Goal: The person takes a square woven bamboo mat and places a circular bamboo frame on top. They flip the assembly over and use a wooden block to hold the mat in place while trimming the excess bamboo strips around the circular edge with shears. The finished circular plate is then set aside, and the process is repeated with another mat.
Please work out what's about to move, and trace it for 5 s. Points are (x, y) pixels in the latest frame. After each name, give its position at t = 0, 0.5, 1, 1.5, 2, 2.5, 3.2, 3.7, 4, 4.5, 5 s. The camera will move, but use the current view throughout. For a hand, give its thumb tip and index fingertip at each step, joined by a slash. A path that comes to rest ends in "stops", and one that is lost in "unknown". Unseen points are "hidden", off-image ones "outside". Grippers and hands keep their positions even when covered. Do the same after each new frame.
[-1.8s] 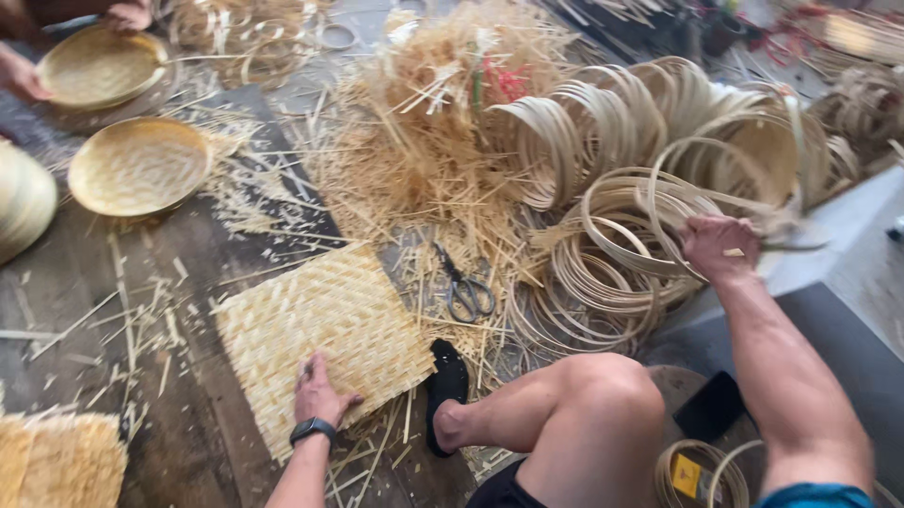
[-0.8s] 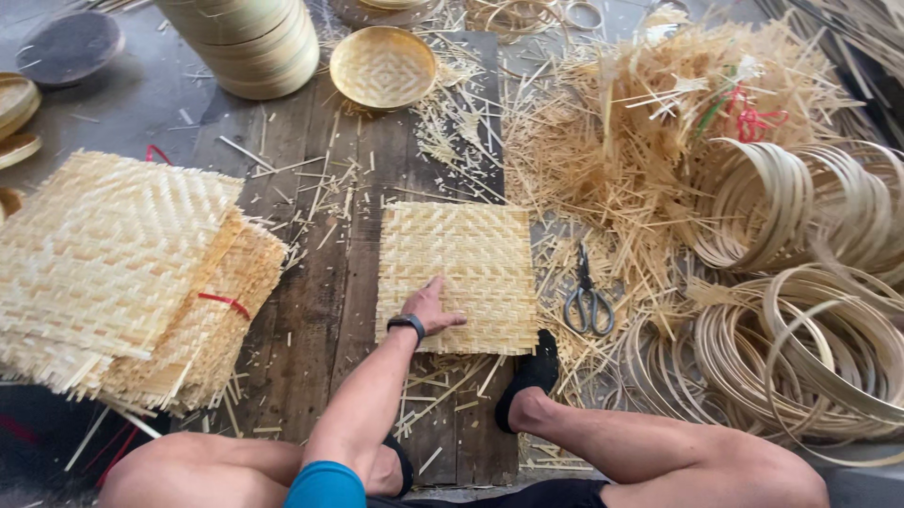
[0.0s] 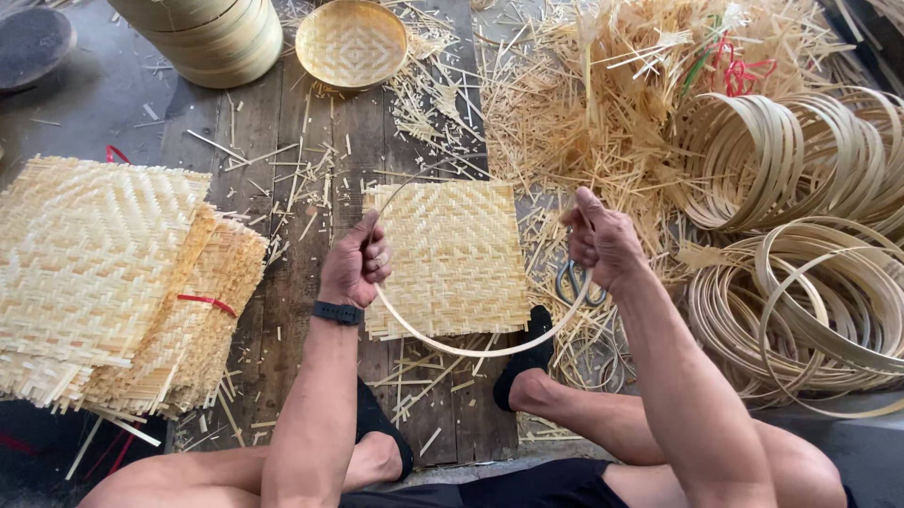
thin bamboo hoop: (476, 261) (472, 256) (460, 245) (433, 269) (434, 280) (434, 275) (431, 272) (426, 260) (423, 261) (427, 275) (427, 285)
woven bamboo mat: (445, 258) (445, 258) (445, 258) (445, 258) (445, 258) (445, 258) (445, 258) (421, 247) (418, 244) (424, 263) (426, 273)
left hand: (367, 213)/(374, 234) (358, 235)/(366, 259) (344, 250)/(361, 278) (350, 268)/(351, 269) (365, 293)/(358, 290) (366, 291)/(360, 289) (367, 289)/(359, 287) (415, 209)/(413, 203) (409, 203)/(412, 200) (419, 208)/(413, 221) (393, 219)/(386, 229)
right hand: (585, 191)/(575, 214) (585, 209)/(586, 245) (573, 237)/(558, 262) (507, 260)/(511, 250) (501, 271)/(507, 262) (498, 263)/(504, 257) (496, 262)/(500, 258) (395, 336)/(396, 287) (412, 294)/(404, 266) (442, 199)/(443, 202) (472, 233)/(475, 257)

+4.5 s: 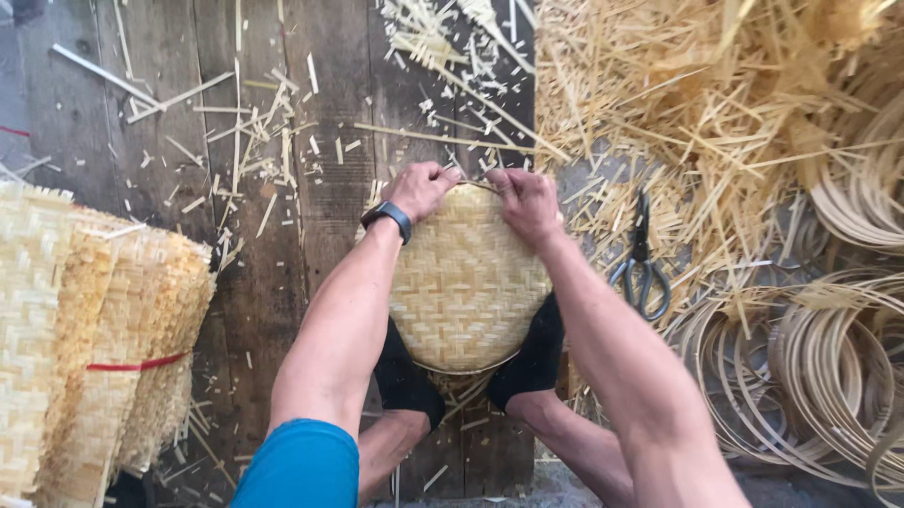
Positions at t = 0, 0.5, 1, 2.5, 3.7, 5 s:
thin bamboo hoop: (466, 278) (463, 280) (468, 295) (482, 311) (477, 331) (473, 329)
woven bamboo mat: (465, 275) (464, 277) (469, 298) (486, 318) (491, 340) (486, 336)
round wooden mold block: hidden hidden hidden (482, 309) (479, 331) (473, 327)
black shears: (640, 261) (640, 261) (640, 261) (640, 261) (624, 281) (563, 308)
left hand: (461, 170)/(449, 182) (422, 193)/(411, 198) (376, 218)/(382, 223) (390, 281)/(404, 274) (468, 316)/(464, 277) (515, 354)/(512, 290)
right hand: (499, 173)/(499, 171) (531, 202)/(529, 227) (567, 225)/(568, 231) (582, 289)/(566, 285) (617, 317)/(645, 303) (575, 331)/(594, 322)

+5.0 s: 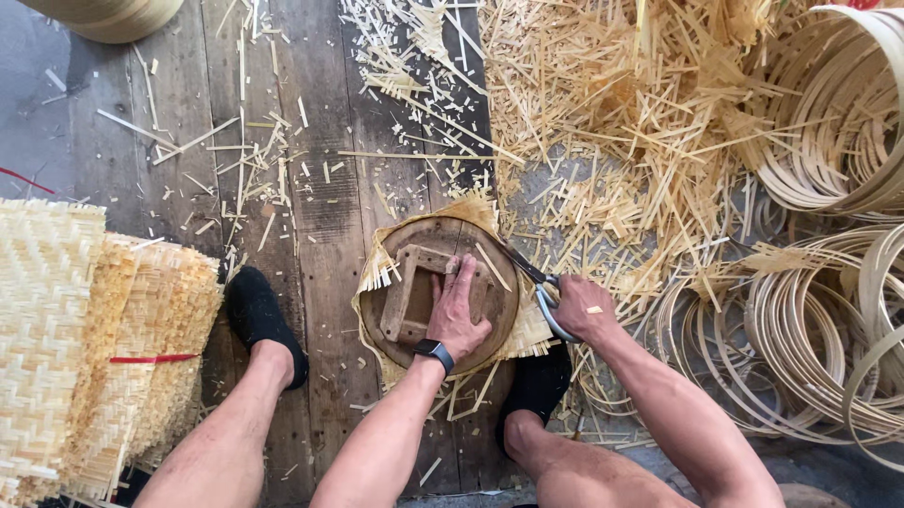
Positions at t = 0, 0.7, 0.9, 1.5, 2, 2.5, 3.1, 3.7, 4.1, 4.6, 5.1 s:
black shears: (538, 281) (533, 261) (529, 257) (513, 262) (524, 262) (541, 261) (545, 260) (512, 255) (530, 262) (518, 262) (515, 260)
left hand: (484, 319)/(470, 256) (475, 332)/(476, 268) (464, 334)/(480, 273) (494, 310)/(441, 266) (484, 330)/(450, 273) (466, 357)/(463, 291) (491, 302)/(428, 263) (485, 335)/(455, 264) (473, 354)/(472, 278) (494, 292)/(436, 267) (494, 315)/(453, 271)
right hand: (547, 297)/(567, 289) (542, 270)/(559, 257) (538, 265)/(556, 264) (525, 284)/(554, 267) (550, 264)/(557, 262) (565, 270)/(570, 264) (553, 274)/(572, 256) (532, 265)/(546, 244) (534, 269)/(556, 256) (529, 272)/(550, 259) (526, 267)/(546, 269)

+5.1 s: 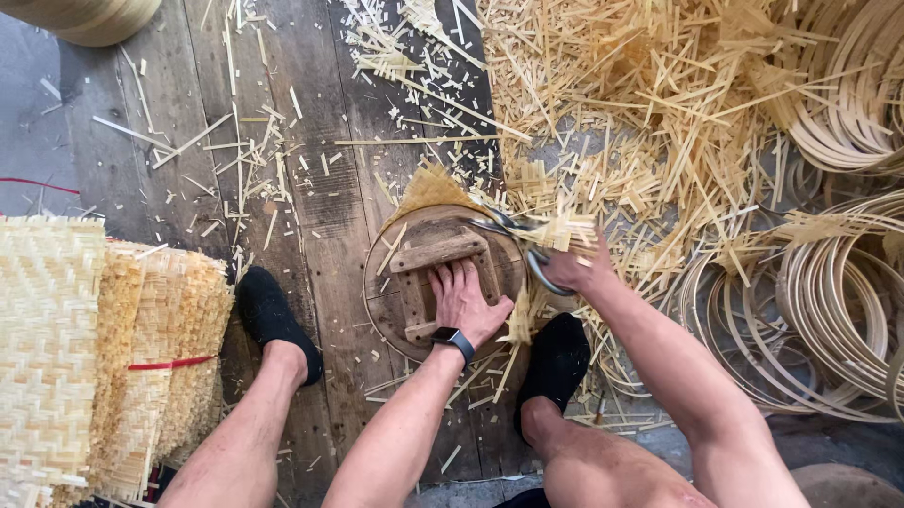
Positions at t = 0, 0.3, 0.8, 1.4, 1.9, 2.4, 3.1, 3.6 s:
black shears: (525, 241) (549, 243) (561, 261) (515, 241) (616, 212) (639, 223) stops
woven bamboo offcut: hidden hidden hidden (531, 217) (638, 187) (677, 181) stops
left hand: (505, 300)/(462, 255) (498, 325)/(469, 265) (491, 342)/(478, 276) (468, 360)/(483, 295) (456, 360)/(478, 318) (490, 217)/(480, 213) (391, 229)/(385, 239) (379, 267)/(372, 271)
right hand: (538, 247)/(560, 248) (566, 248)/(581, 243) (559, 256)/(576, 236) (560, 241)/(565, 225) (624, 238)/(632, 248) (519, 284)/(525, 284) (552, 304)/(536, 321) (708, 221)/(682, 217)

